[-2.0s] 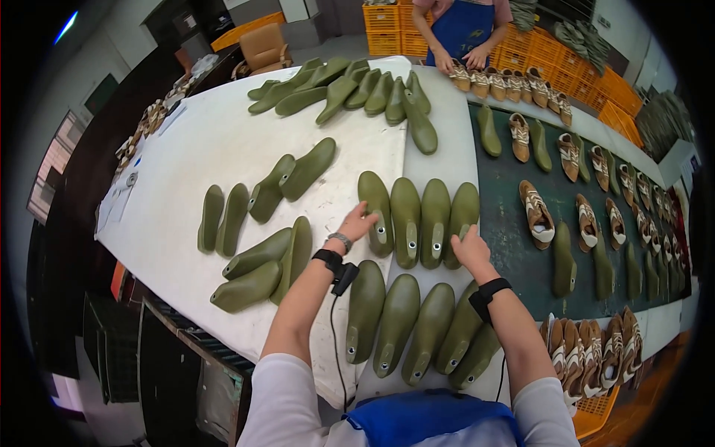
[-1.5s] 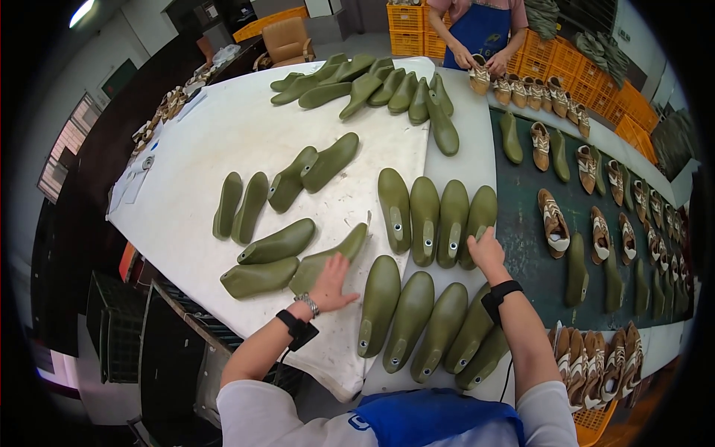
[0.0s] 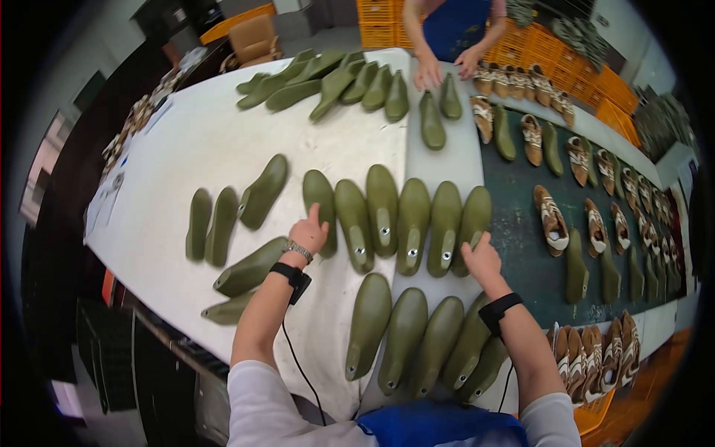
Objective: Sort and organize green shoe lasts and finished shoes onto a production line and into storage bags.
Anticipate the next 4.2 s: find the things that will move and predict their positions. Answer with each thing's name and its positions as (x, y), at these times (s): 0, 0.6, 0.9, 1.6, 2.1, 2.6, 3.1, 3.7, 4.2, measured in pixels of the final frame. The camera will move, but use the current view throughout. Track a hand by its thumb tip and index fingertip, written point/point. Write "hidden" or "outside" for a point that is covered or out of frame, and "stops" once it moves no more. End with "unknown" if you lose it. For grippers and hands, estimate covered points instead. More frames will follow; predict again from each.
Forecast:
green shoe last: (474, 227) (469, 228) (469, 227) (511, 242) (554, 274) stops
green shoe last: (320, 209) (323, 246) stops
green shoe last: (229, 310) (275, 312) (319, 316) stops
green shoe last: (251, 266) (251, 266) (257, 261) (278, 321) (282, 322) (297, 337) stops
brown and white sneaker: hidden hidden hidden (560, 366) (560, 366) (555, 370) (581, 265) (515, 205) (515, 205)
left hand: (321, 225)/(309, 207) (270, 337)/(252, 336) (245, 279)/(229, 262) (274, 335)/(257, 337) (274, 325)/(261, 326) (270, 337)/(259, 333) (275, 342)/(259, 344) (278, 353)/(262, 352) (287, 347)/(268, 349)
right hand: (464, 245)/(482, 238) (463, 243)/(481, 236) (459, 242)/(478, 238) (511, 261)/(523, 257) (545, 290)/(554, 280) (544, 412)/(552, 406) (581, 322)/(587, 306) (499, 240)/(500, 223) (536, 365)/(533, 350)

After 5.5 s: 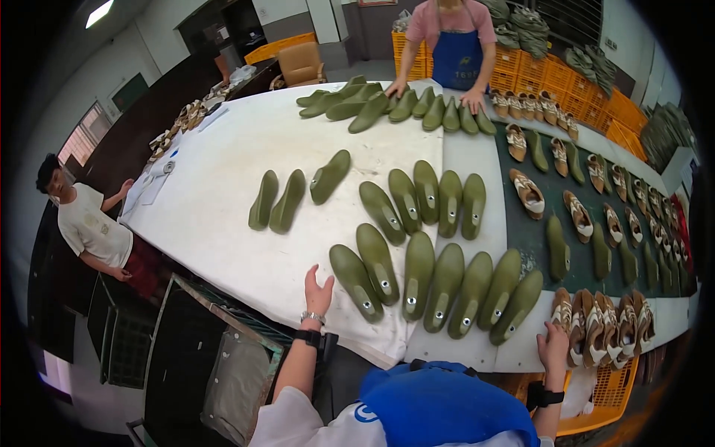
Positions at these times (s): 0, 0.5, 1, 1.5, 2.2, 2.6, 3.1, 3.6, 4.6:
green shoe last: (287, 201) (289, 197) (319, 171) (346, 173) (378, 193) stops
green shoe last: (330, 177) (330, 177) (336, 175) (361, 181) (410, 224) stops
green shoe last: (263, 200) (263, 200) (263, 200) (263, 200) (263, 200) (275, 195) (341, 212) stops
green shoe last: (516, 306) (516, 306) (525, 303) (523, 298) (523, 300) (527, 299) (526, 293) (525, 304) (529, 293)
left hand: (328, 277)/(312, 265) (292, 224)/(275, 210) (325, 182)/(307, 175) (351, 194)/(344, 181) (334, 185)/(320, 170) (272, 223)/(266, 202) (332, 219)/(324, 205) (443, 299)/(444, 276) (522, 308)/(525, 287)
right hand: (539, 339)/(546, 325) (520, 323)/(525, 313) (512, 330)/(516, 318) (507, 325)/(511, 315) (510, 330)/(515, 317) (512, 329)/(517, 315) (505, 316)/(508, 308) (491, 349)/(506, 321) (526, 444)/(523, 444)

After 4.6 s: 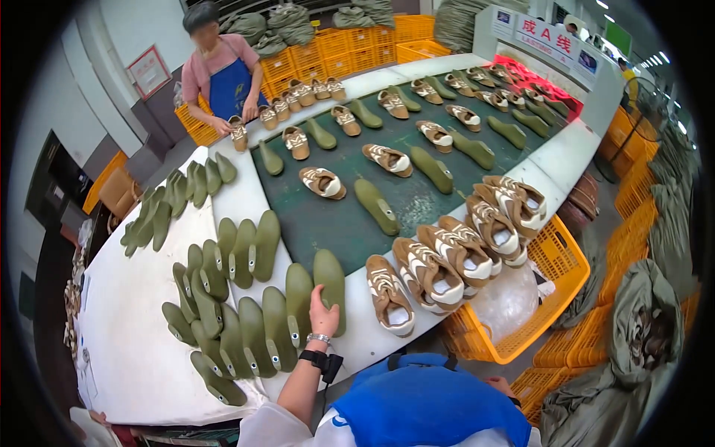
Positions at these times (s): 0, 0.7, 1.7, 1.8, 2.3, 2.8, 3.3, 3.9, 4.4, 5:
green shoe last: (328, 288) (308, 236) (322, 233) (322, 233) (322, 233) (322, 233) hidden hidden hidden hidden
brown and white sneaker: (389, 294) (389, 294) (281, 197) (284, 196) (294, 203) hidden hidden hidden hidden hidden
brown and white sneaker: hidden hidden hidden hidden hidden hidden hidden (623, 328) (626, 333) (644, 318)
left hand: (333, 304)/(321, 287) (327, 249)/(312, 230) (290, 215)/(282, 214) (290, 215)/(283, 214) (293, 223)/(291, 223) (388, 200)/(382, 187) (575, 359)/(585, 347) (615, 312)/(617, 307) (621, 292)/(621, 291) (651, 308)/(650, 311)
right hand: (486, 381)/(485, 382) (474, 378)/(475, 377) (489, 379)/(487, 384) (490, 378)/(488, 383) (490, 384)/(487, 390) (523, 374)/(521, 371) (592, 363)/(598, 357) (616, 342)/(617, 339) (627, 342)/(625, 345) (643, 324)/(642, 328)

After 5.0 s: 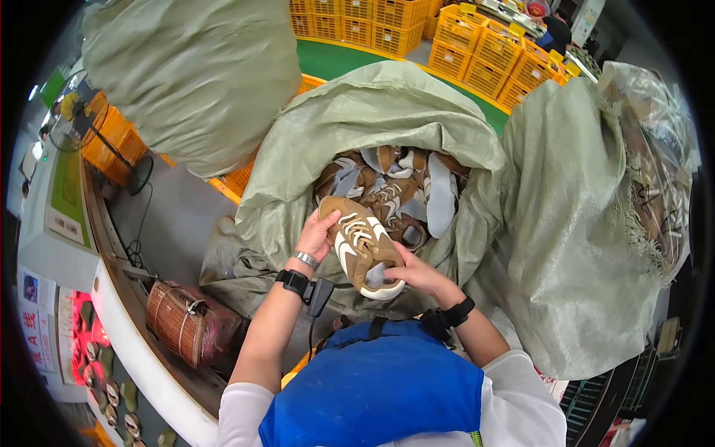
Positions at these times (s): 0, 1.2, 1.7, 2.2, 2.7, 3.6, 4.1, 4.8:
brown and white sneaker: (361, 246) (393, 250) (352, 256) (325, 269) (318, 271) (333, 208) (330, 192) (325, 194)
brown and white sneaker: (440, 194) (440, 194) (440, 194) (440, 194) (440, 194) (440, 194) (426, 203) (389, 241)
left hand: (337, 210)/(339, 203) (361, 199)/(361, 201) (335, 234)/(332, 220) (318, 279)/(326, 273) (312, 291)/(351, 291) (327, 244)/(322, 233) (332, 231)/(328, 212) (361, 263)/(352, 229)
right hand: (384, 270)/(379, 243) (415, 270)/(390, 294) (368, 281)/(363, 283) (352, 228)/(351, 217) (357, 201)/(350, 216) (403, 224)/(411, 210) (421, 230)/(429, 220) (419, 225)/(421, 211)

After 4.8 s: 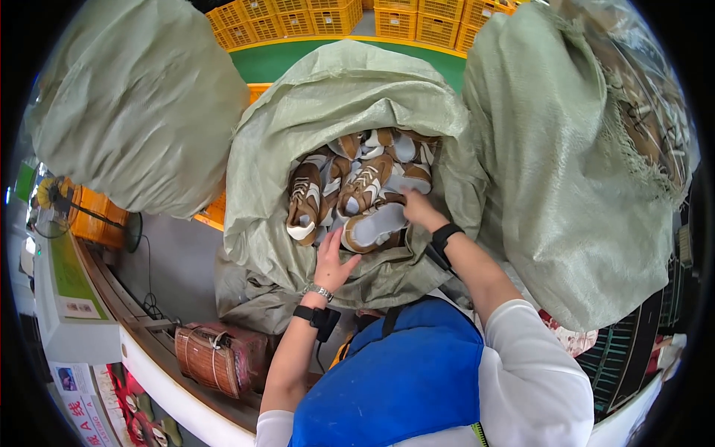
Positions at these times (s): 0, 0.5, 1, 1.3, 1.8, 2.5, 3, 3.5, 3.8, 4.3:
brown and white sneaker: (375, 227) (353, 237) stops
brown and white sneaker: hidden (402, 144) (389, 211) (391, 229) stops
brown and white sneaker: hidden hidden hidden hidden (411, 117) (323, 235) (293, 277) (299, 291) (301, 302) (296, 267)
brown and white sneaker: hidden hidden hidden hidden hidden hidden hidden hidden (380, 136) (347, 182)
left hand: (355, 257)/(336, 226) (313, 240)/(301, 225) (310, 214)/(298, 197) (320, 199)/(304, 173) (255, 151)/(237, 120) (303, 213)/(326, 215) (289, 286)/(281, 271) (295, 301)/(288, 285) (299, 311)/(290, 295) (299, 281)/(273, 267)
right hand: (404, 199)/(403, 184) (416, 117)/(411, 119) (401, 184)/(402, 182) (394, 127)/(402, 124) (415, 150)/(398, 126) (330, 201)/(304, 198) (344, 121)/(344, 102) (394, 187)/(394, 170) (379, 138)/(391, 119) (367, 197)/(362, 183)

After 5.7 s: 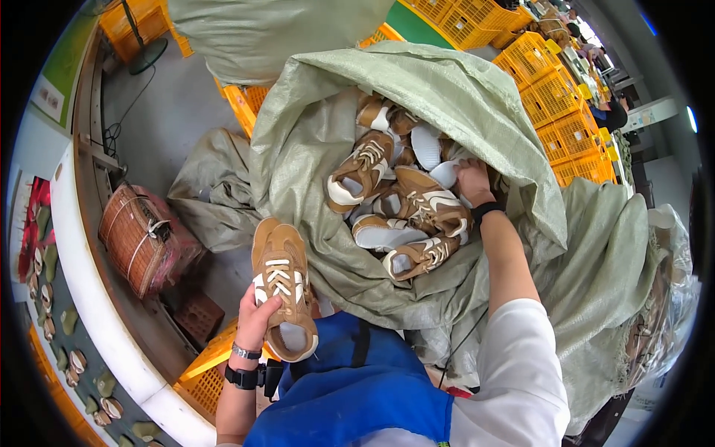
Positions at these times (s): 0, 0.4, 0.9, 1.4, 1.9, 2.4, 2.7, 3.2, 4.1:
brown and white sneaker: (449, 173) (431, 168) (389, 207) stops
brown and white sneaker: hidden hidden (447, 151) (427, 159) (408, 191) (412, 188) (412, 188) (412, 188) hidden
brown and white sneaker: hidden hidden hidden hidden hidden (448, 140) (448, 140) (435, 154) (466, 203)
green woven sack: (402, 184) (402, 184) (402, 184) (402, 184) (402, 184) (419, 175) (398, 176) stops
left hand: (275, 300)/(270, 278) (279, 295)/(276, 275) (277, 302)/(273, 284) (282, 302)/(278, 284) (284, 292)/(280, 274) (274, 290)/(269, 274) (286, 291)/(280, 274) (290, 292)/(283, 274) (288, 300)/(282, 285)
right hand: (452, 176)/(453, 159) (440, 139)/(434, 132) (458, 133)/(456, 134) (448, 179)/(437, 174) (427, 232)/(430, 216) (536, 53)/(534, 44) (442, 122)/(442, 117) (439, 188)/(442, 185) (376, 105)/(385, 98)

